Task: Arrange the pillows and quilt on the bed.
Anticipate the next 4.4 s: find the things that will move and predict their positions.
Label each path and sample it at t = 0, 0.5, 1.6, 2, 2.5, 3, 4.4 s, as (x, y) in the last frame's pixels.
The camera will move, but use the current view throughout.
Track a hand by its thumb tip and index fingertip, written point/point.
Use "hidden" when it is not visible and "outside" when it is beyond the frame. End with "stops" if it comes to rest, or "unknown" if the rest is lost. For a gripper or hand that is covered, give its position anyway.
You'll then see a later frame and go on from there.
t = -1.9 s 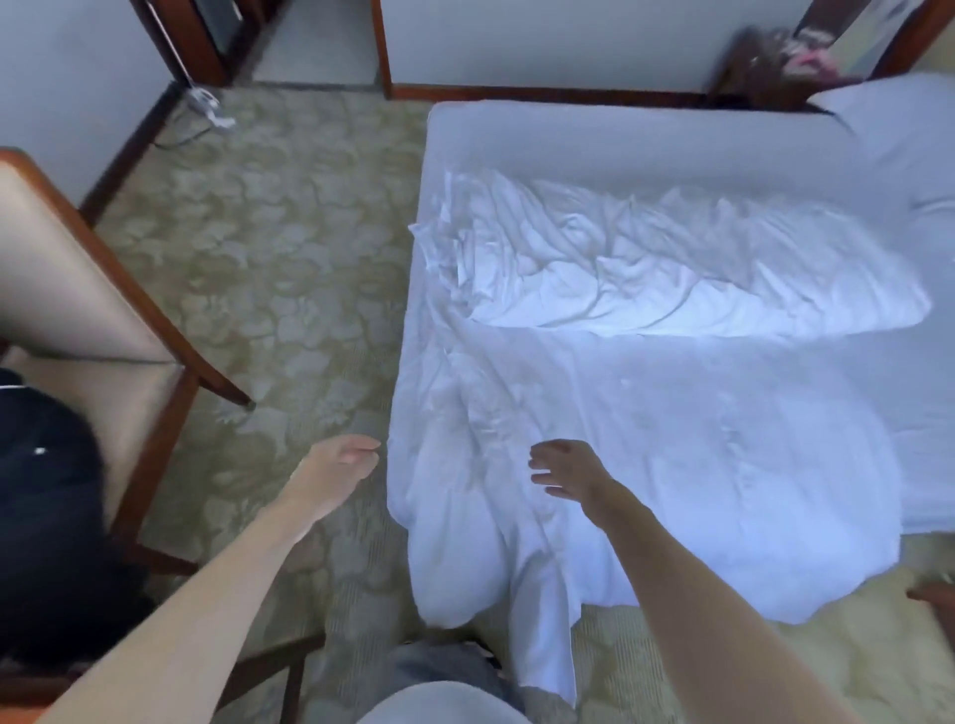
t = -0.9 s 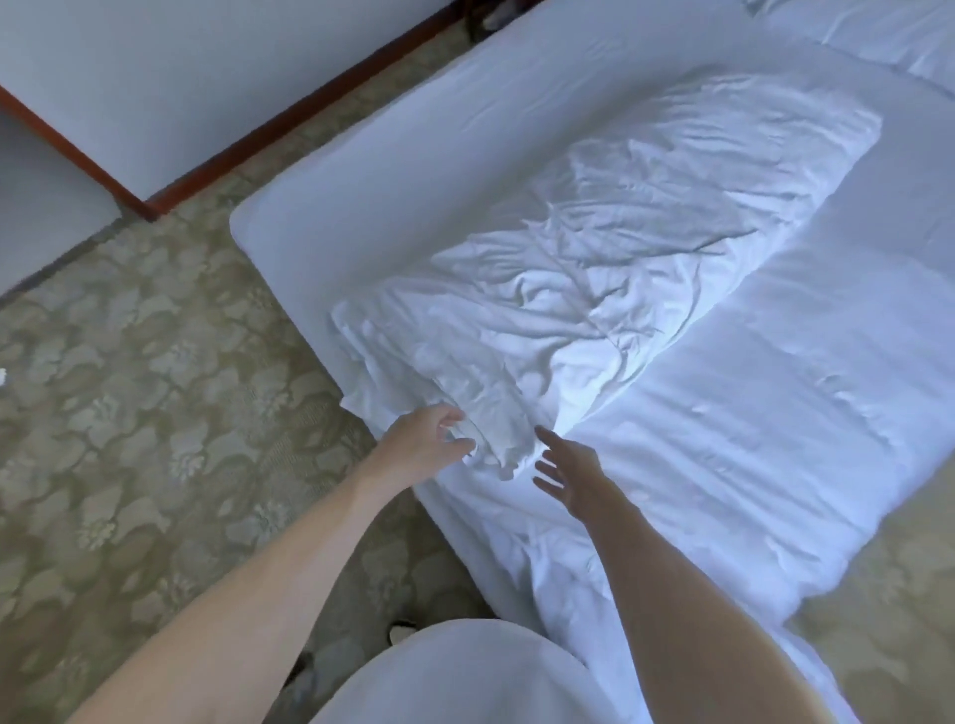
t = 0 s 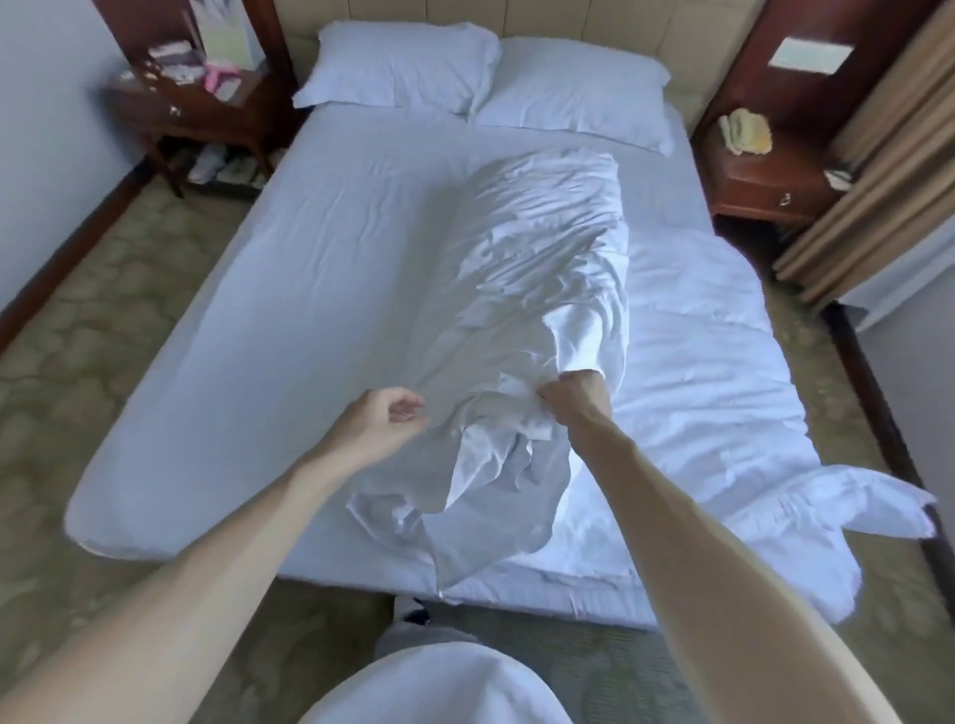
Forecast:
white quilt: (582, 328) (563, 358) (475, 358) (475, 358) (475, 358) (475, 358) (332, 316)
left hand: (434, 425)/(426, 411) (354, 340)/(354, 346) (37, 305)/(45, 303) (13, 257)/(22, 257) (112, 162)/(113, 163) (206, 184)/(207, 188) (164, 297)/(172, 303)
right hand: (546, 391)/(550, 403) (401, 395)/(400, 396) (36, 436)/(67, 438) (6, 405)/(40, 414) (116, 274)/(122, 289) (172, 302)/(173, 326) (64, 447)/(68, 461)

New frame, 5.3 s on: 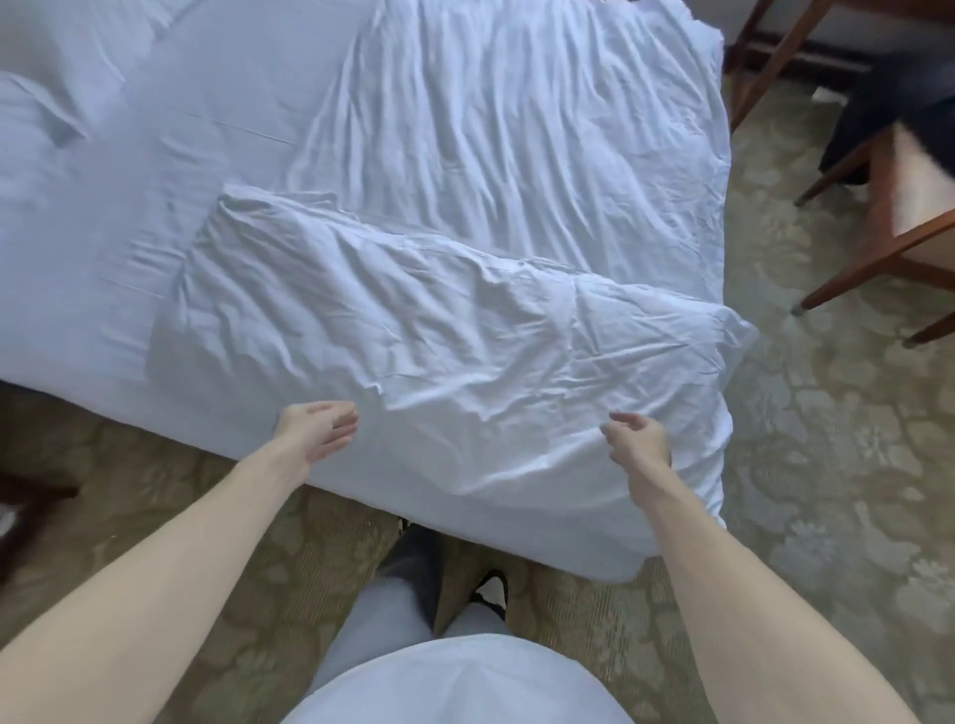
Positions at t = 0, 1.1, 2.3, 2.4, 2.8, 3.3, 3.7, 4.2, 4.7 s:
white quilt: (492, 261) (465, 209) (270, 599) (241, 630) (454, 254) stops
left hand: (354, 409)/(351, 412) (450, 272)/(449, 261) outside outside outside outside/(276, 702) outside/(609, 685) (905, 546)/(850, 501) (935, 370)/(893, 351)
right hand: (602, 430)/(605, 419) (539, 293)/(543, 286) outside outside outside outside outside outside outside

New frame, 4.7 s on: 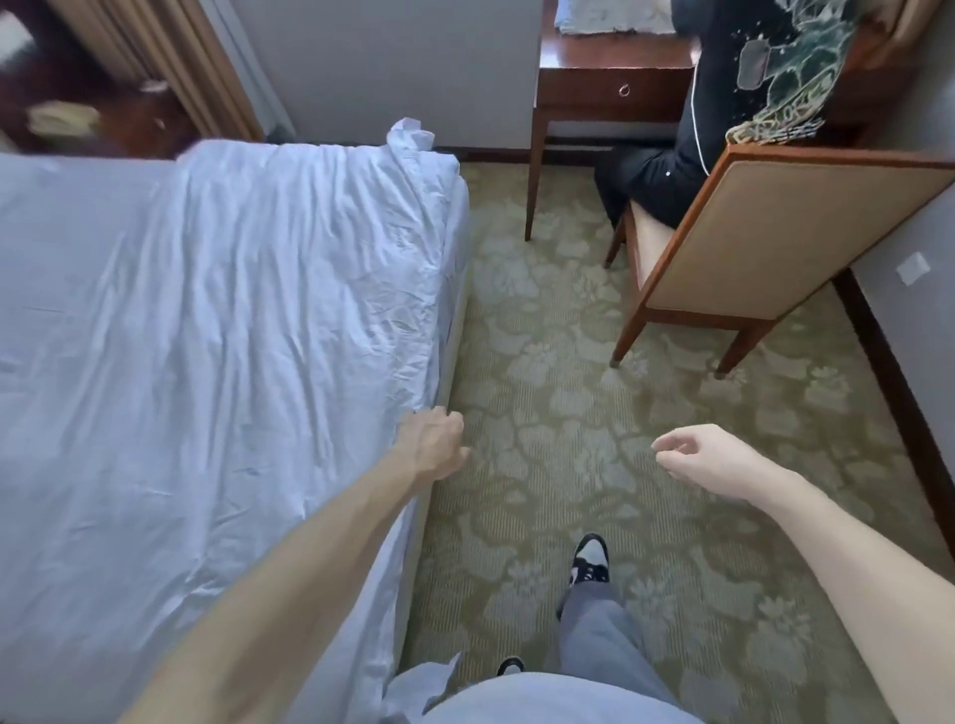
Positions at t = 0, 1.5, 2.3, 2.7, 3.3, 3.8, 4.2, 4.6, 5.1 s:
white quilt: (246, 373) (246, 373) (246, 373) (351, 148) (383, 124) (364, 160) (337, 180) (310, 187) (311, 196)
left hand: (467, 445)/(445, 432) (447, 147)/(437, 155) (459, 165)/(434, 167) (439, 163)/(440, 149) (492, 150)/(493, 157) (472, 185)/(462, 200) (451, 192)/(445, 206) (384, 202)/(376, 200) (404, 253)/(397, 237)
right hand: (658, 453)/(652, 451) (500, 116)/(499, 126) (452, 149)/(456, 157) (446, 149)/(452, 160) (514, 139)/(514, 139) (486, 159)/(495, 170) (455, 145)/(461, 139) (366, 40)/(369, 35) (362, 84)/(361, 84)

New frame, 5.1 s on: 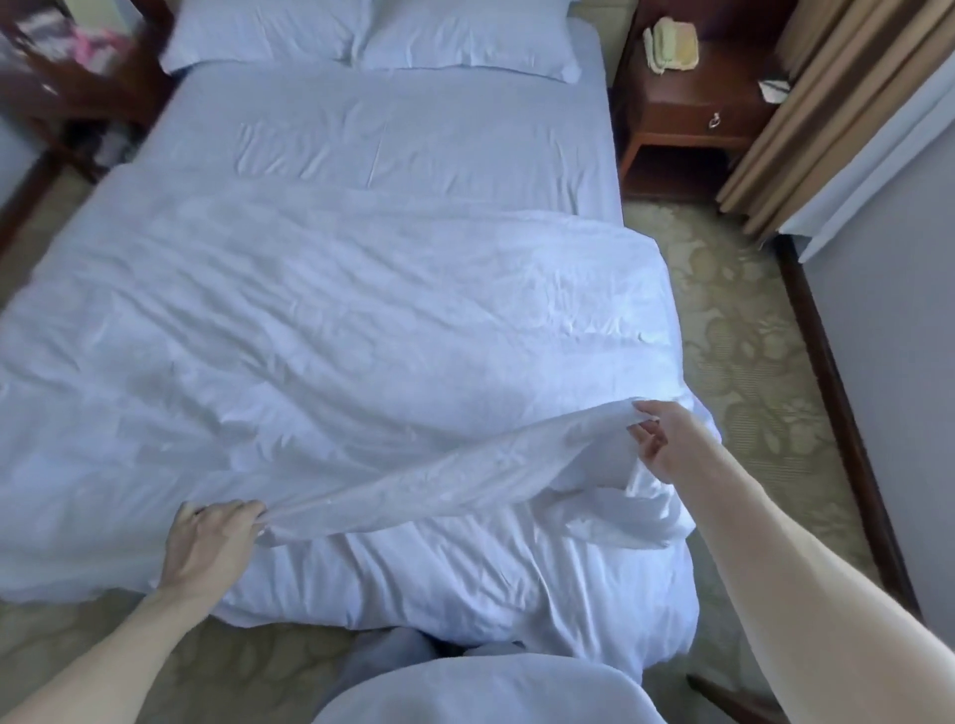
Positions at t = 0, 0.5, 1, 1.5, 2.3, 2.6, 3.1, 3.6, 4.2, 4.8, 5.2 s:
white quilt: (343, 388) (355, 313) (348, 344) (348, 344) (348, 344) (348, 344) (348, 344) (348, 344) outside (315, 386) (315, 386)
left hand: (235, 559)/(243, 547) (190, 128)/(190, 123) (230, 177)/(226, 167) (135, 405)/(135, 391) outside outside outside outside outside outside outside
right hand: (628, 410)/(634, 406) (598, 134)/(606, 113) (442, 139)/(447, 133) (337, 278)/(335, 269) outside outside outside outside/(20, 574) outside outside outside

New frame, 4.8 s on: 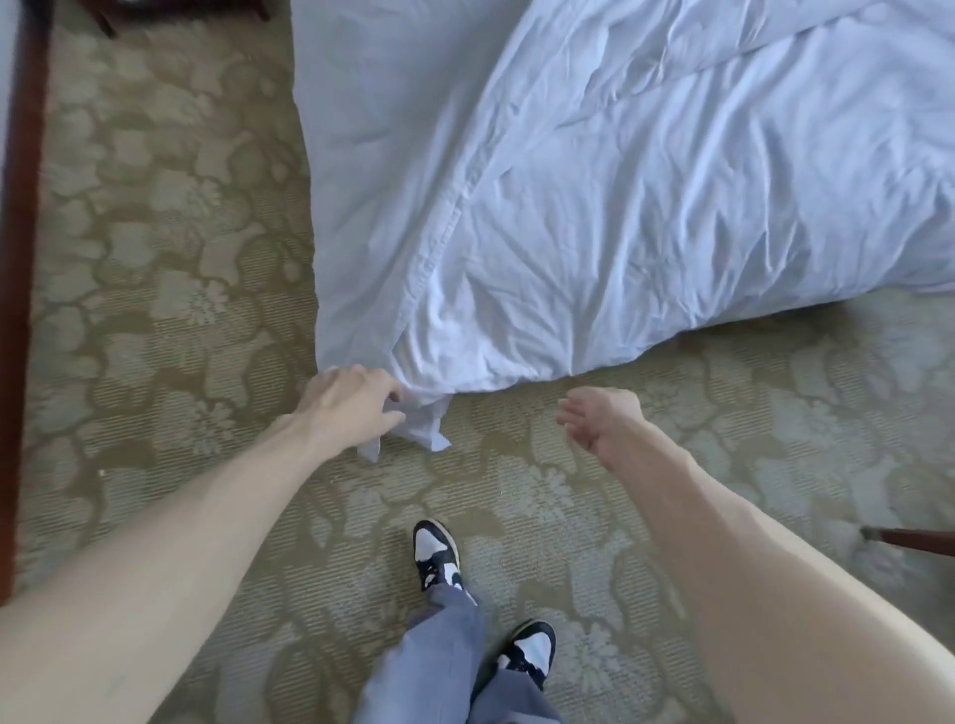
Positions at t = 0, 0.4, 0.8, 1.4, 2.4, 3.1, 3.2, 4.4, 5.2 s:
white quilt: (612, 164) (612, 164) outside outside outside outside outside (676, 250) (676, 250)
left hand: (409, 403)/(405, 386) (350, 328)/(343, 301) (285, 177)/(280, 152) outside outside outside outside outside outside
right hand: (567, 399)/(564, 399) (405, 264)/(439, 272) (302, 132)/(313, 125) outside outside outside outside outside outside

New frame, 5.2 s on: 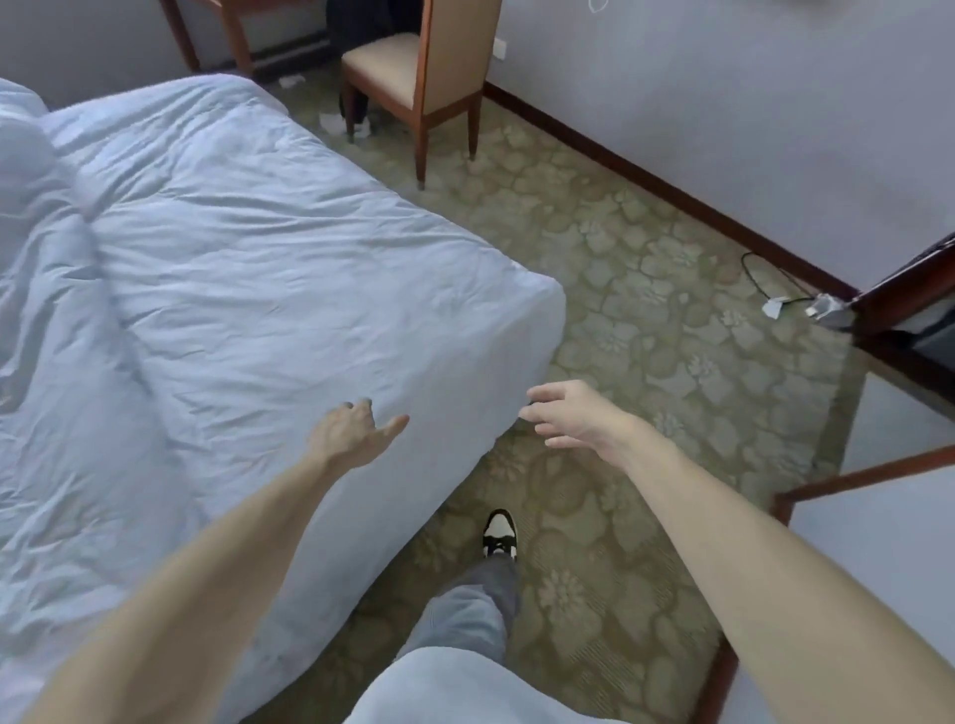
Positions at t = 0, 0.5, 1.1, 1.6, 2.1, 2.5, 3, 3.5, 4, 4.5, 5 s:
left hand: (407, 414)/(364, 411) (642, 224)/(600, 225) (585, 142)/(554, 147) (480, 65)/(451, 79) (355, 32)/(330, 49) outside outside outside outside outside outside
right hand: (521, 411)/(528, 394) (725, 245)/(721, 245) (672, 91)/(665, 94) (520, 24)/(512, 30) outside outside outside outside outside outside outside

